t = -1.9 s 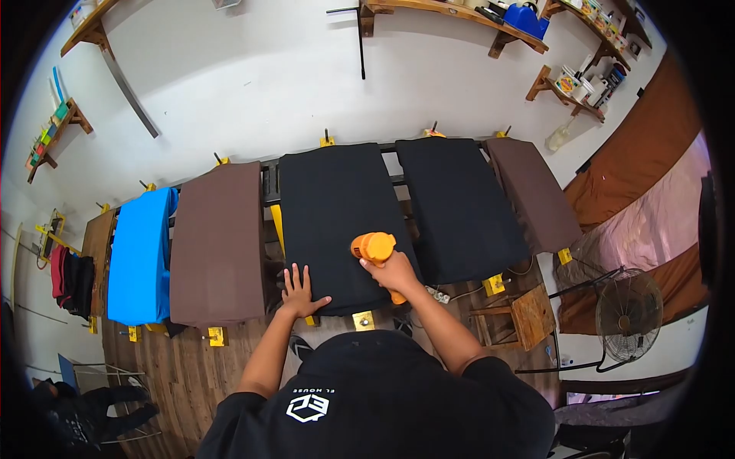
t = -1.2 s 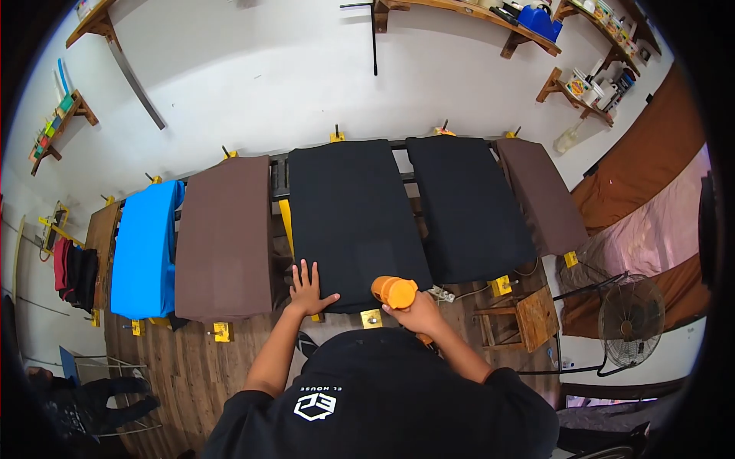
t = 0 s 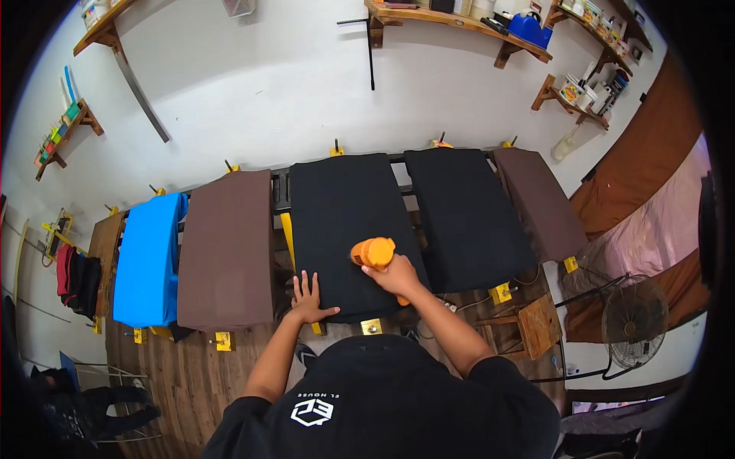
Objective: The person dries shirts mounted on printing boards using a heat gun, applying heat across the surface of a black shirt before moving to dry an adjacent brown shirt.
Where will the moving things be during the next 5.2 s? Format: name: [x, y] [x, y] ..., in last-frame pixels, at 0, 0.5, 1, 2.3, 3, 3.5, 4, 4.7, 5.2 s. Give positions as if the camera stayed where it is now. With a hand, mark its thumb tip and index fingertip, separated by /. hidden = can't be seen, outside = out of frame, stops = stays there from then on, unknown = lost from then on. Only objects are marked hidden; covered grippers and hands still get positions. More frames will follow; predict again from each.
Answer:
orange heat gun: [374, 254] [400, 298] [392, 266] [408, 266] [410, 273] [411, 270] [410, 246] [415, 252] [413, 234]
right hand: [364, 268]/[377, 262] [389, 309]/[399, 299] [379, 279]/[386, 279] [397, 281]/[402, 281] [398, 290]/[403, 290] [400, 285]/[407, 284] [396, 259]/[401, 259] [402, 269]/[408, 271] [399, 245]/[404, 247]

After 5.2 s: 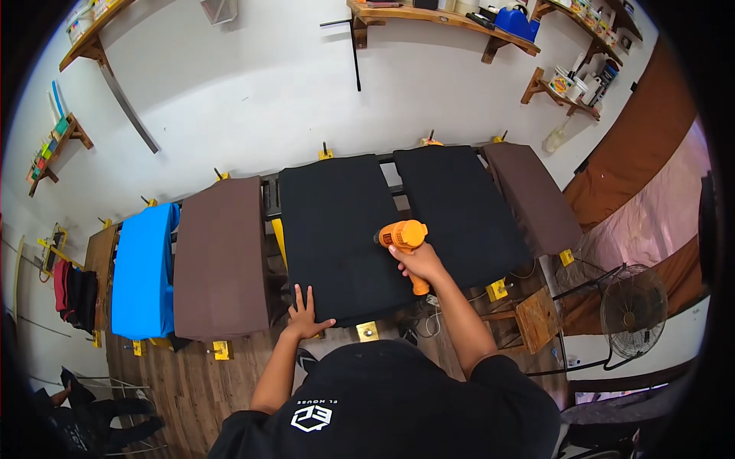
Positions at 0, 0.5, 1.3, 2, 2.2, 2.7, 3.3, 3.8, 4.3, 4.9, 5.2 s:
orange heat gun: [404, 236] [418, 276] [406, 241] [427, 294] [423, 274] [408, 247] [415, 294] [403, 251] [411, 301] [396, 247] [394, 255]
right hand: [390, 248]/[395, 250] [408, 290]/[412, 288] [392, 252]/[399, 254] [414, 310]/[422, 305] [410, 289]/[417, 286] [394, 260]/[403, 262] [401, 309]/[408, 301] [389, 265]/[397, 264] [400, 314]/[407, 306] [383, 265]/[394, 263] [382, 270]/[393, 266]

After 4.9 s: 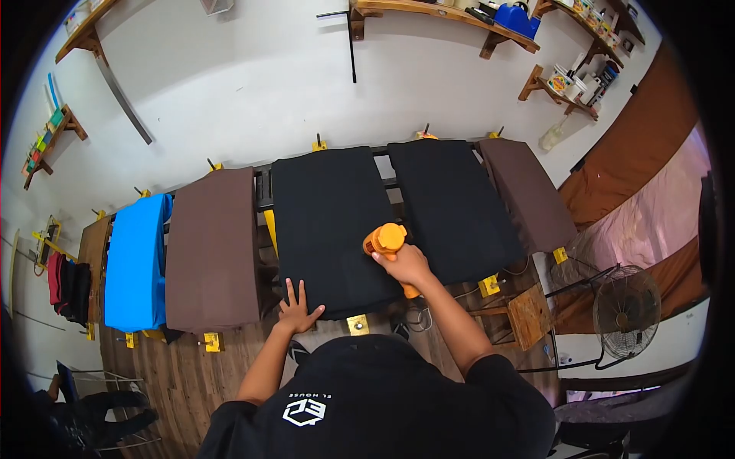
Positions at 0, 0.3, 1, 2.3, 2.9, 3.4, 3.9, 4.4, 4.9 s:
orange heat gun: [387, 240] [385, 248] [392, 268] [382, 275] [367, 254] [383, 280] [365, 235] [386, 295] [363, 233]
right hand: [374, 258]/[386, 256] [373, 263]/[384, 259] [379, 284]/[389, 276] [370, 292]/[378, 288] [355, 271]/[367, 264] [370, 298]/[379, 294] [353, 254]/[365, 253] [376, 312]/[383, 303] [351, 252]/[363, 248]

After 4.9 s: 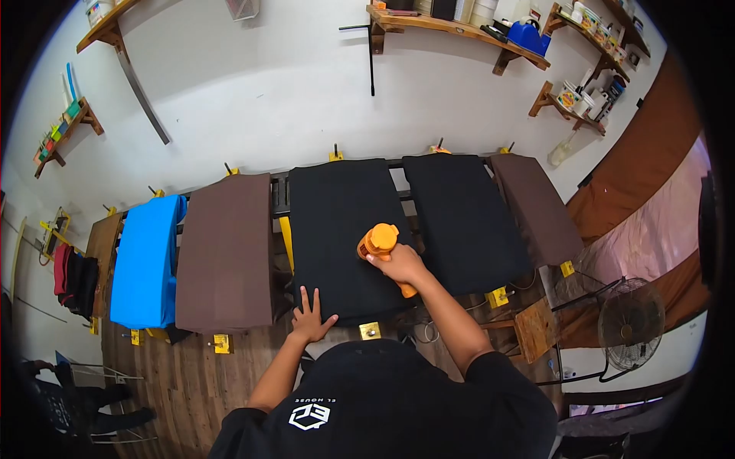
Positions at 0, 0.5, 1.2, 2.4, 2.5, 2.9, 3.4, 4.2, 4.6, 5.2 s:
orange heat gun: [380, 241] [383, 238] [387, 235] [433, 276] [433, 286] [428, 289] [398, 296] [415, 240] [428, 278] [407, 291]

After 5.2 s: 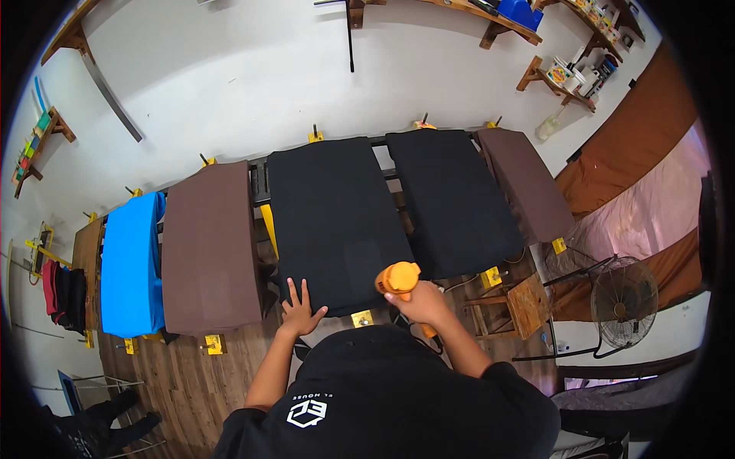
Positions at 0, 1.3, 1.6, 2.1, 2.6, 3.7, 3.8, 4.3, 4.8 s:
orange heat gun: [399, 279] [363, 227] [391, 227] [394, 231] [470, 328] [360, 375] [345, 387] [301, 385] [233, 350]
right hand: [387, 295]/[401, 292] [353, 248]/[367, 244] [379, 244]/[400, 247] [382, 247]/[399, 245] [454, 339]/[466, 330] [345, 388]/[355, 385] [330, 394]/[340, 390] [291, 394]/[299, 387] [221, 360]/[230, 352]

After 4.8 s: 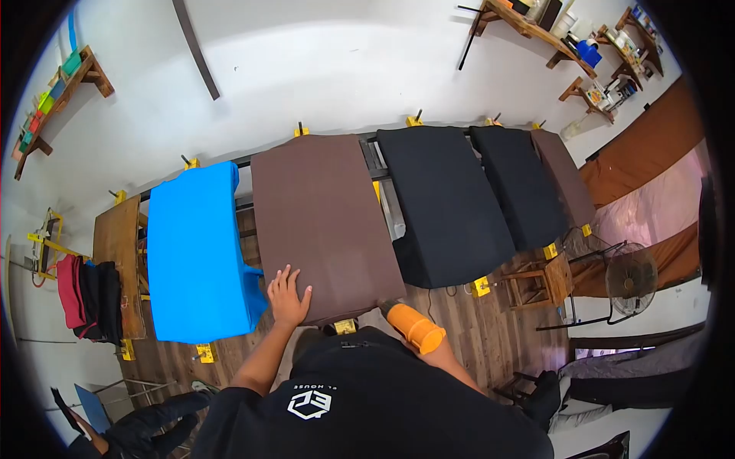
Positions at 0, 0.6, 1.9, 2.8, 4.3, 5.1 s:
orange heat gun: [415, 327] [381, 321] [374, 320] [376, 312] [356, 315] [384, 316]
right hand: [403, 341]/[407, 331] [365, 332]/[378, 323] [363, 332]/[372, 318] [364, 327]/[377, 314] [347, 331]/[359, 311] [369, 329]/[383, 313]

